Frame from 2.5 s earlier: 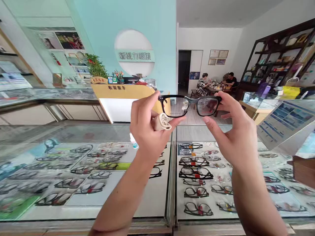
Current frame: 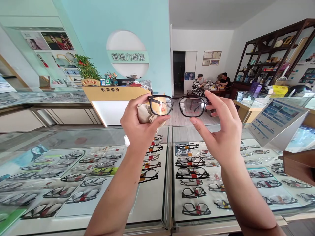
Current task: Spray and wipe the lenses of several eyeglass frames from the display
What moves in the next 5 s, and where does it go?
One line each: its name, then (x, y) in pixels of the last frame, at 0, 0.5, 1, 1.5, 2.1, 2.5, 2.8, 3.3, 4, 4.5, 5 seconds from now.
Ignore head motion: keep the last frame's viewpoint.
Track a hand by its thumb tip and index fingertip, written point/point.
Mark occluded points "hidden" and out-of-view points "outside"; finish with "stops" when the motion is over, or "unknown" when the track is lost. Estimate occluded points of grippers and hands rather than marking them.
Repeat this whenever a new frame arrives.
beige cleaning cloth: (144, 113) (148, 116) (152, 117) (152, 117) (143, 112) (143, 112) (144, 112) (155, 119) (144, 113) (143, 115) (142, 113)
left hand: (169, 114)/(148, 95) (174, 116)/(151, 98) (176, 116)/(155, 100) (175, 116)/(155, 98) (167, 113)/(147, 93) (168, 114)/(147, 93) (168, 113)/(147, 94) (180, 118)/(159, 99) (168, 113)/(147, 93) (168, 112)/(144, 93) (168, 112)/(144, 93)
right hand: (193, 118)/(201, 90) (194, 118)/(200, 94) (195, 118)/(200, 95) (194, 118)/(200, 95) (196, 119)/(198, 92) (196, 119)/(198, 92) (196, 119)/(198, 92) (201, 113)/(204, 94) (202, 115)/(199, 95) (204, 114)/(200, 95) (207, 112)/(202, 97)

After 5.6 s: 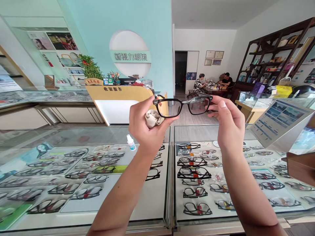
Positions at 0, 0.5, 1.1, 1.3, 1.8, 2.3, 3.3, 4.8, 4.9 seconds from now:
thick black-framed eyeglasses: (183, 106) (184, 106) (186, 108) (186, 108) (186, 108) (190, 119) (191, 122) (192, 133) (191, 135)
beige cleaning cloth: (153, 118) (153, 116) (156, 115) (157, 115) (160, 115) (170, 119) (175, 119) (191, 133) (191, 134)
left hand: (177, 116)/(151, 98) (178, 115)/(155, 96) (179, 116)/(159, 96) (179, 117)/(160, 97) (180, 115)/(163, 96) (187, 126)/(180, 103) (188, 130)/(180, 104) (189, 135)/(187, 134) (189, 136)/(187, 135)
right hand: (219, 102)/(209, 99) (216, 102)/(210, 103) (214, 102)/(211, 107) (213, 102)/(209, 105) (212, 104)/(204, 104) (195, 117)/(193, 120) (193, 120)/(193, 129) (221, 111)/(250, 126) (223, 111)/(254, 126)

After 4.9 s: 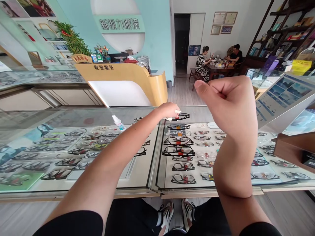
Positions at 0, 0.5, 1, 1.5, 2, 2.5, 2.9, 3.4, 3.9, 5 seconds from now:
thick black-framed eyeglasses: (180, 117) (179, 120) (179, 123) (176, 128) (176, 128) (176, 128) (176, 128) (176, 128) (176, 128) hidden
beige cleaning cloth: (174, 115) (174, 116) (175, 117) (122, 136) (92, 159) (96, 157) (91, 159) (79, 161) stops
thin dark eyeglasses with orange tag: (140, 151) (140, 151) (140, 151) (140, 151) (140, 151) (140, 151) (139, 151) (140, 150) (170, 117) (170, 121)
right hand: (199, 85)/(230, 103) (200, 79)/(240, 102) (201, 82)/(241, 104) (169, 110)/(205, 128) (180, 121)/(190, 132) (186, 118)/(194, 128) (185, 119)/(194, 128) (181, 120)/(191, 128) (172, 121)/(174, 125) (165, 126)/(171, 127)

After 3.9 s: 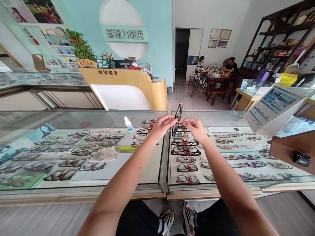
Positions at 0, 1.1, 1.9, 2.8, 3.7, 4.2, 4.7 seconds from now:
thin dark eyeglasses with orange tag: (178, 119) (178, 123) (179, 123) (179, 122) (178, 121) (183, 123) (184, 123)
left hand: (178, 120)/(175, 121) (178, 124)/(176, 124) (177, 123)/(176, 124) (179, 125)/(177, 124) (177, 124)/(176, 123) (180, 127)/(179, 125) (181, 127)/(180, 126)
right hand: (181, 122)/(182, 126) (177, 126)/(180, 128) (177, 125)/(180, 129) (178, 125)/(181, 128) (196, 116)/(199, 112) (182, 122)/(188, 116) (188, 124)/(190, 112)

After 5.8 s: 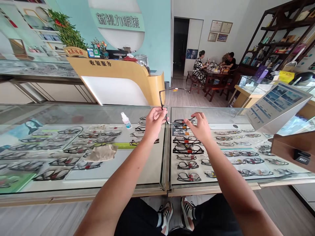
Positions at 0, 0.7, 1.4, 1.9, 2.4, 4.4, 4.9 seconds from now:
thin dark eyeglasses with orange tag: (164, 105) (182, 116) (191, 113) (192, 112) (189, 113) (187, 115) (187, 116)
small white spray bottle: (126, 121) (126, 121) (125, 119) (140, 107) (156, 117) (141, 108) (121, 117)
left hand: (167, 110)/(164, 112) (183, 124)/(181, 123) (135, 123)/(124, 115) (146, 105)/(143, 102) (146, 99)/(157, 117) (151, 104)/(152, 113) (134, 114)/(130, 113)
right hand: (185, 119)/(191, 117) (177, 128)/(177, 125) (183, 122)/(183, 118) (185, 120)/(184, 117) (183, 121)/(181, 120) (186, 118)/(179, 116) (187, 119)/(181, 117)

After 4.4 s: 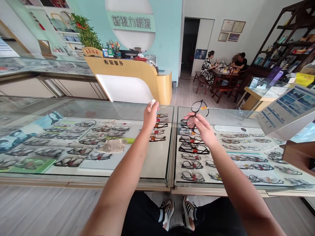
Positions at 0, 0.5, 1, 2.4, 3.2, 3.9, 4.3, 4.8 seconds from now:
beige cleaning cloth: (113, 146) (113, 146) (113, 146) (113, 146) (157, 155) (182, 147) (181, 139) (180, 138)
thin dark eyeglasses with orange tag: (195, 114) (195, 115) (193, 115) (195, 116) (188, 122) (192, 120) (197, 117) (202, 113)
small white spray bottle: (153, 105) (132, 113) (136, 117) stops
left hand: (160, 102)/(160, 110) (143, 111)/(139, 110) unknown
right hand: (194, 117)/(187, 115) (195, 118)/(189, 116) (193, 119)/(187, 117) (193, 120)/(186, 117) (193, 124)/(182, 122) (198, 120)/(187, 118) (203, 117)/(192, 115) (207, 113)/(198, 111)

